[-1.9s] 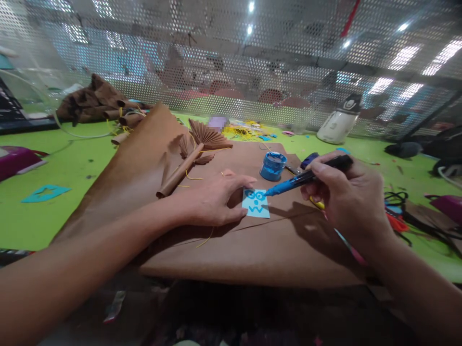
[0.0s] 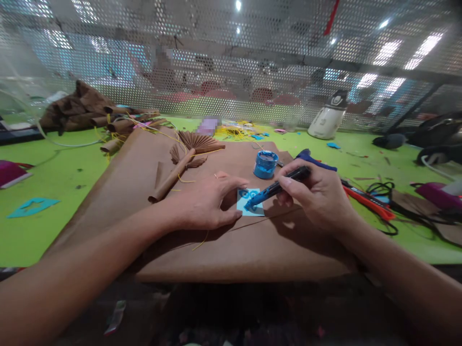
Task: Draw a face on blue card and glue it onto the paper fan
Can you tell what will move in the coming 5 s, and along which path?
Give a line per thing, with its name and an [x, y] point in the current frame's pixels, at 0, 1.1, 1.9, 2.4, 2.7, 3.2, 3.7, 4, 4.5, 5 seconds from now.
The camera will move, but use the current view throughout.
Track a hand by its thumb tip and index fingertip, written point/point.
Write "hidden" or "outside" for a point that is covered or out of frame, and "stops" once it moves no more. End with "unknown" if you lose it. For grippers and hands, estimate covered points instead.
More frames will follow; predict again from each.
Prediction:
right hand: [279, 179]/[280, 181] [280, 178]/[282, 182] [280, 180]/[282, 182] [287, 174]/[289, 180] [282, 177]/[285, 183] stops

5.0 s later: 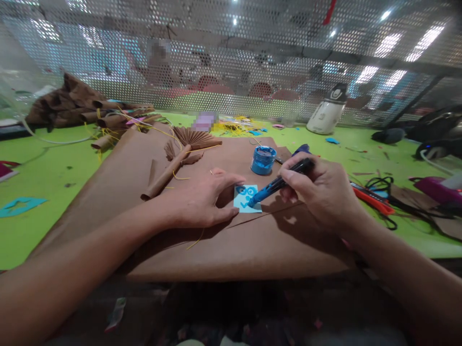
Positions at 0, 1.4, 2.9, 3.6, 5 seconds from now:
black pen with blue painted tip: [282, 182] [283, 181] [300, 168] [313, 143] [278, 148]
left hand: [237, 209]/[247, 184] [236, 210]/[245, 184] [238, 210]/[248, 183] [238, 216]/[243, 181] [230, 201]/[242, 173]
right hand: [281, 172]/[283, 178] [283, 171]/[284, 178] [304, 150]/[307, 160] [323, 126]/[322, 145] [257, 189]/[255, 193]

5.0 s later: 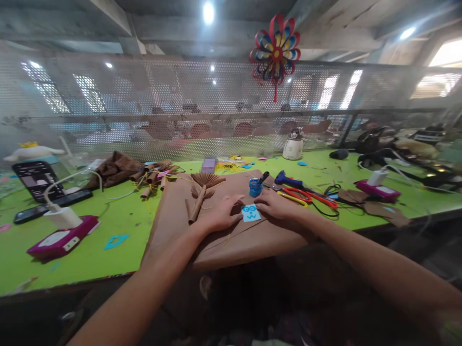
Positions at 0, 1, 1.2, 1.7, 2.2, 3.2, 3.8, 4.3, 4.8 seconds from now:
small blue card with face: [250, 213] [247, 210] [246, 211] [241, 201] [243, 200] [245, 203] stops
brown paper fan with rolled handle: [201, 193] [201, 193] [201, 193] [201, 193] [201, 193] [201, 193] [201, 193] [201, 194] [194, 179]
left hand: [242, 216]/[246, 197] [242, 203]/[243, 200] [242, 206]/[241, 208] [237, 202]/[235, 202] [240, 204]/[237, 203] [241, 205]/[238, 206] unknown
right hand: [257, 205]/[256, 209] [256, 201]/[256, 203] [254, 200]/[254, 201] [249, 197]/[250, 202] [249, 201]/[253, 207] stops

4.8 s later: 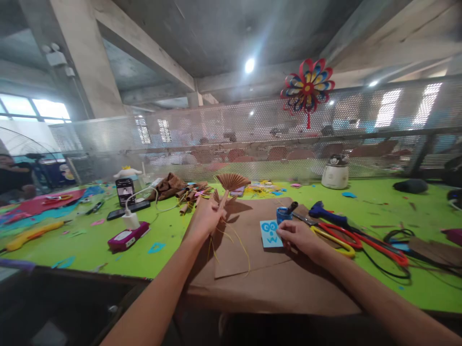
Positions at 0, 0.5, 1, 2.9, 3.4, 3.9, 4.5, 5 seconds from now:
small blue card with face: [271, 234] [272, 231] [279, 235] [279, 235] [279, 235] [273, 208] stops
black pen with blue painted tip: [291, 209] [291, 209] [291, 209] [286, 173] stops
brown paper fan with rolled handle: [224, 199] [249, 202] [242, 201] [245, 194] [252, 189] [245, 189] [246, 190] [247, 193]
blue paint jar: [283, 214] [283, 214] [283, 214] [286, 180] stops
left hand: [226, 206]/[224, 205] [252, 218]/[249, 220] [250, 216]/[247, 219] [248, 213]/[244, 215] [254, 210]/[254, 211] [249, 207]/[247, 209] [249, 209]/[247, 212] [250, 212]/[250, 214]
right hand: [275, 232]/[280, 237] [277, 228]/[281, 232] [299, 225]/[304, 230] [285, 177]/[287, 175] [282, 194]/[282, 192] [274, 209]/[271, 202] [278, 210]/[272, 199] [272, 204]/[272, 200]

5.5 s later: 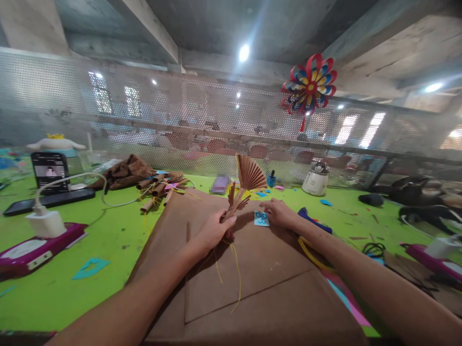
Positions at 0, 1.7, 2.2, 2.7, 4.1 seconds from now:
small blue card with face: [261, 219] [244, 232] [244, 229] hidden [247, 228]
dark blue glue gun: [310, 218] [310, 218] [310, 218] [310, 218] [323, 187]
right hand: [269, 214]/[259, 207] [253, 225]/[246, 205] [330, 209]/[334, 222] [341, 252]/[337, 255] [323, 193]/[310, 191]

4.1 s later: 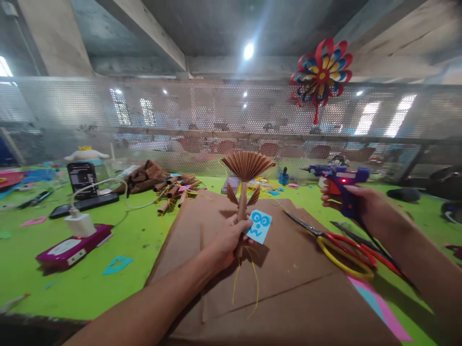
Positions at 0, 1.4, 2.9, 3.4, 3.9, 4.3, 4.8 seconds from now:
small blue card with face: [258, 226] [264, 232] [264, 234] stops
brown paper fan with rolled handle: [243, 196] [248, 198] [249, 199] stops
dark blue glue gun: [342, 181] [291, 207] stops
left hand: [257, 220]/[252, 221] [262, 225]/[260, 225] [261, 227]/[259, 226] stops
right hand: [342, 187]/[327, 186] [295, 212]/[284, 223] [290, 217]/[293, 237] [288, 219]/[291, 241] [289, 216]/[290, 238] [289, 219]/[291, 241] [291, 216]/[293, 236]

